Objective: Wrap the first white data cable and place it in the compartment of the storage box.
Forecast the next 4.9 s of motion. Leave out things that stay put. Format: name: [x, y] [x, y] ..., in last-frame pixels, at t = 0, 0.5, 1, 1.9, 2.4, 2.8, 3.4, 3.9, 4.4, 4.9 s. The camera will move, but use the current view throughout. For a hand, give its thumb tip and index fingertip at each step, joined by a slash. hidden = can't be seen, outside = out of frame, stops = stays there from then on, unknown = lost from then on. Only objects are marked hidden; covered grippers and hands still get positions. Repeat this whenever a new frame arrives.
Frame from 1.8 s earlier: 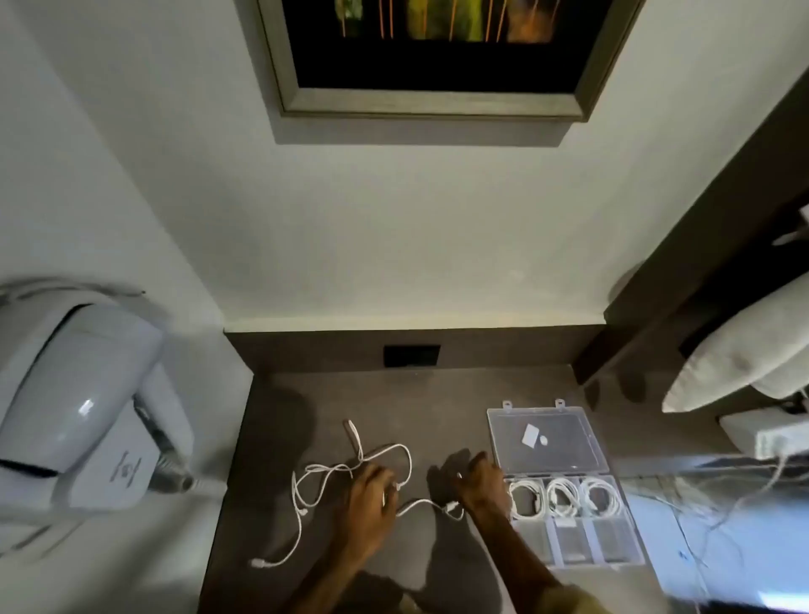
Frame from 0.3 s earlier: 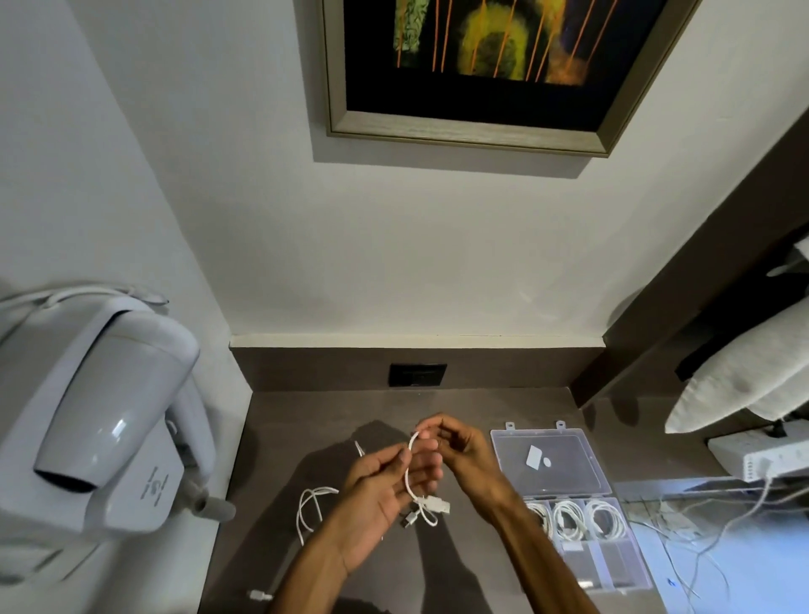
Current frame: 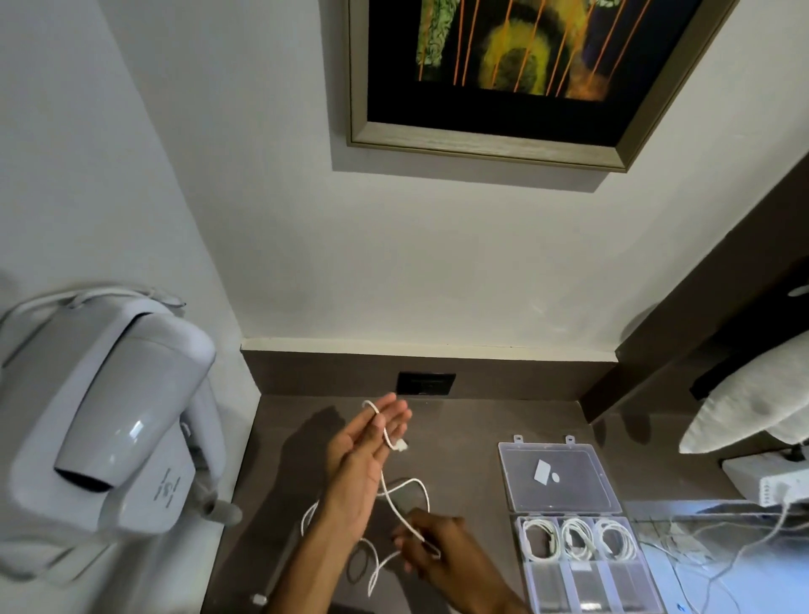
white USB data cable: [386, 487] [430, 472] [417, 448] [433, 469] [401, 448] [421, 480] [532, 516] [544, 499] [577, 511] [587, 502]
left hand: [384, 421]/[394, 402] [415, 440]/[457, 459] [430, 445]/[444, 439] [404, 431]/[454, 462] [348, 410]/[407, 409] [403, 437]/[444, 454] [461, 452]/[539, 537] [523, 466]/[528, 500] [557, 472]/[564, 508] [569, 489]/[555, 473]
right hand: [400, 534]/[399, 540] [442, 414]/[439, 416] [430, 456]/[429, 453] [459, 414]/[458, 414] [394, 518]/[393, 513] [455, 533]/[454, 523] [513, 464]/[500, 459] [544, 460]/[527, 451] [578, 488]/[553, 477] [581, 489]/[571, 467]

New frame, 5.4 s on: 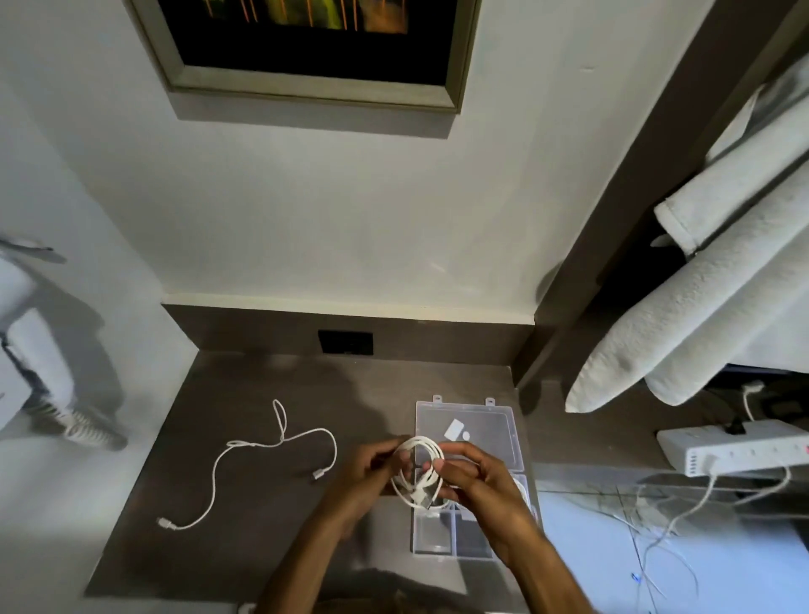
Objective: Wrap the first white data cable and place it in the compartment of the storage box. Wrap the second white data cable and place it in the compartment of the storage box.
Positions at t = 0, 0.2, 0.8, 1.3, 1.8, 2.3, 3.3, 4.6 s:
white USB data cable: [420, 472] [436, 496] [436, 535] [433, 534] [434, 535] [434, 533] [436, 522] [436, 522]
white USB data cable: [253, 444] [253, 444] [253, 444] [253, 444] [253, 444] [253, 444] [253, 444] [278, 386]
left hand: [409, 451]/[417, 440] [428, 480]/[428, 461] [419, 537]/[422, 525] [431, 559]/[421, 531] [426, 545]/[422, 519] [427, 547]/[417, 518] [345, 520]/[349, 518] [154, 350]/[204, 348]
right hand: [439, 462]/[433, 451] [455, 503]/[457, 485] [449, 546]/[452, 537] [449, 546]/[447, 539] [433, 564]/[446, 546] [442, 559]/[445, 553] [377, 478]/[372, 475] [216, 331]/[213, 336]

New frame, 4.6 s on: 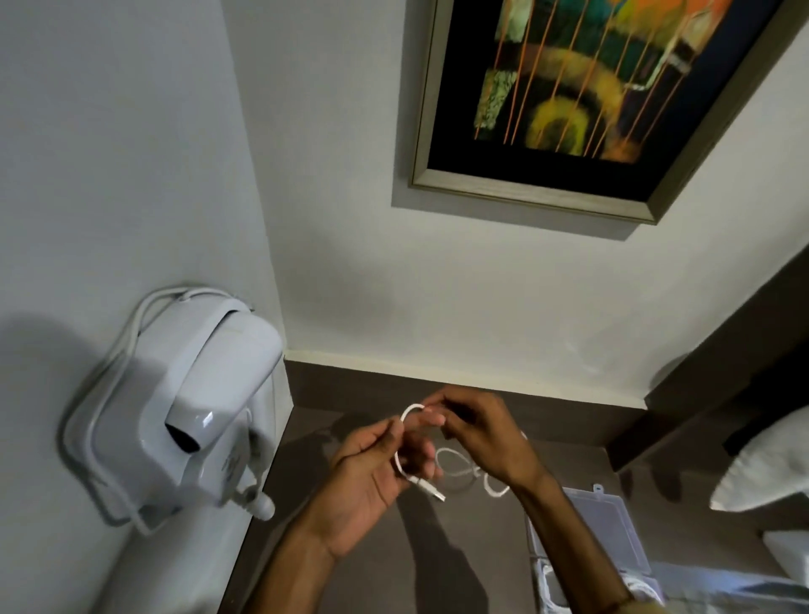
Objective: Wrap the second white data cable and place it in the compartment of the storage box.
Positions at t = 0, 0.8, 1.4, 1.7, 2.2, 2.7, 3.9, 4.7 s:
white USB data cable: [430, 458] [453, 453] [402, 435] [390, 430] [460, 452] [387, 410] [422, 419] [461, 439]
left hand: [405, 424]/[440, 424] [444, 461]/[459, 483] [358, 384]/[421, 380] [365, 381]/[396, 368] [431, 411]/[497, 477] [412, 409]/[417, 378] [375, 376]/[461, 410] [426, 400]/[499, 467]
right hand: [430, 405]/[424, 409] [478, 448]/[467, 438] [401, 510]/[401, 503] [451, 507]/[456, 512] [483, 398]/[478, 409] [405, 520]/[413, 502] [442, 463]/[425, 474] [477, 404]/[466, 406]

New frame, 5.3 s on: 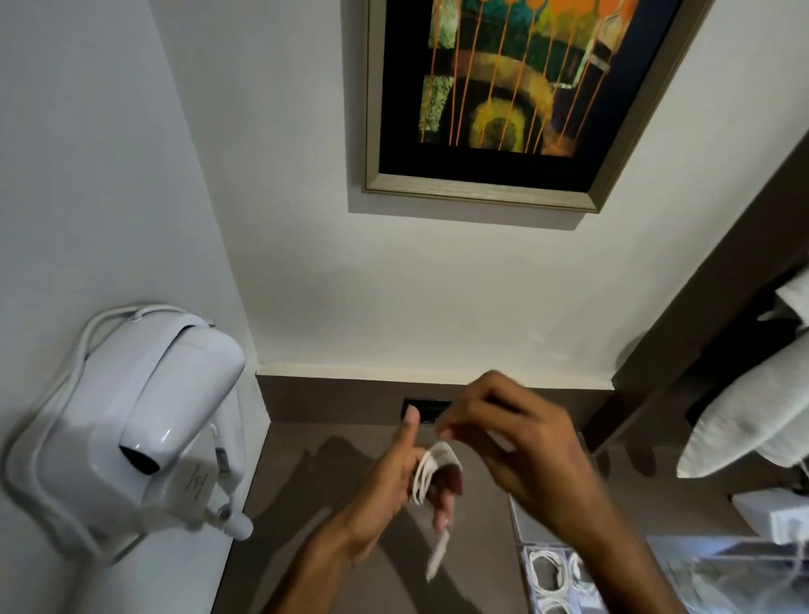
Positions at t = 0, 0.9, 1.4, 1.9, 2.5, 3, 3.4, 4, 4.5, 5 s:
white USB data cable: [432, 468] [398, 436] [434, 489] [447, 512] [476, 489] [548, 477] [562, 477] [602, 509] [607, 578] outside
left hand: [415, 410]/[463, 493] [402, 384]/[434, 426] [427, 413]/[487, 468] [429, 431]/[458, 493] [452, 428]/[457, 451] [548, 469]/[550, 457] [562, 467]/[569, 456] [610, 505]/[598, 479] [605, 574]/[612, 569] outside/[593, 594]
right hand: [450, 429]/[440, 424] [410, 508]/[398, 490] [441, 465]/[432, 454] [449, 460]/[437, 450] [495, 469]/[492, 452] [584, 450]/[577, 440] [593, 475]/[581, 463] [631, 513]/[620, 495] [638, 574]/[635, 554] outside

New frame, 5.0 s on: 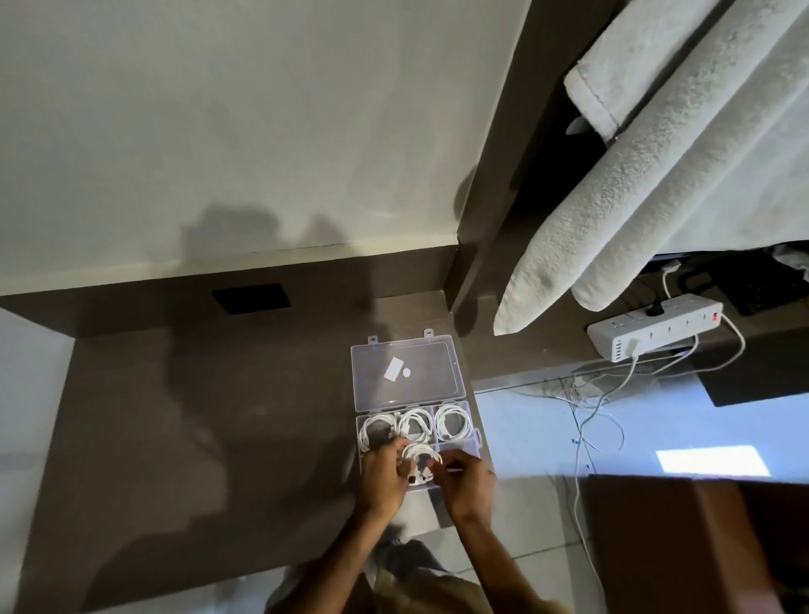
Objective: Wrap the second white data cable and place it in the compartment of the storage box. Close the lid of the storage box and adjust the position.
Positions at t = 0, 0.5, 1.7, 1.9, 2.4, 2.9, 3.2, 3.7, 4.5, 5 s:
white USB data cable: [421, 463] [420, 469] [403, 443] stops
clear plastic storage box with hinged lid: [413, 411] [413, 411] [405, 392] [405, 390] [401, 417] [399, 425] stops
left hand: [410, 465]/[412, 447] [407, 505]/[413, 472] [349, 418]/[347, 417] [347, 396]/[352, 383] [343, 376]/[358, 395] [360, 464]/[350, 421] [342, 480]/[331, 426] [352, 479]/[340, 447] [357, 467]/[339, 447] [346, 478]/[339, 458]
right hand: [430, 464]/[434, 464] [433, 493]/[434, 481] [468, 419]/[474, 414] [453, 369]/[448, 372] [447, 352]/[433, 374] [427, 457]/[440, 403] [421, 480]/[433, 405] [431, 475]/[434, 419] [437, 464]/[436, 420] [437, 463]/[436, 421]

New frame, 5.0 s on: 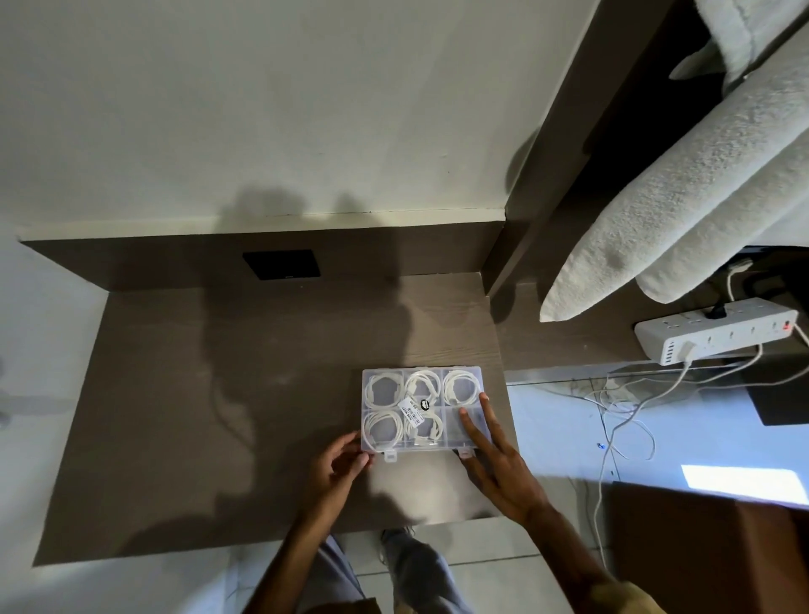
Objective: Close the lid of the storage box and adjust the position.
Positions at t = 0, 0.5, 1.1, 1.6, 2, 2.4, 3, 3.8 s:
left hand: [366, 457]/[360, 436] [359, 441]/[361, 434] [373, 450]/[364, 440] [373, 449]/[366, 416] [400, 471]/[383, 415] [396, 479]/[385, 427] [391, 476]/[387, 427] [404, 471]/[398, 410]
right hand: [463, 453]/[465, 408] [464, 452]/[466, 407] [452, 465]/[463, 408] [456, 456]/[462, 407] [457, 459]/[461, 412] [460, 455]/[461, 412] [454, 454]/[461, 409] [453, 466]/[461, 410]

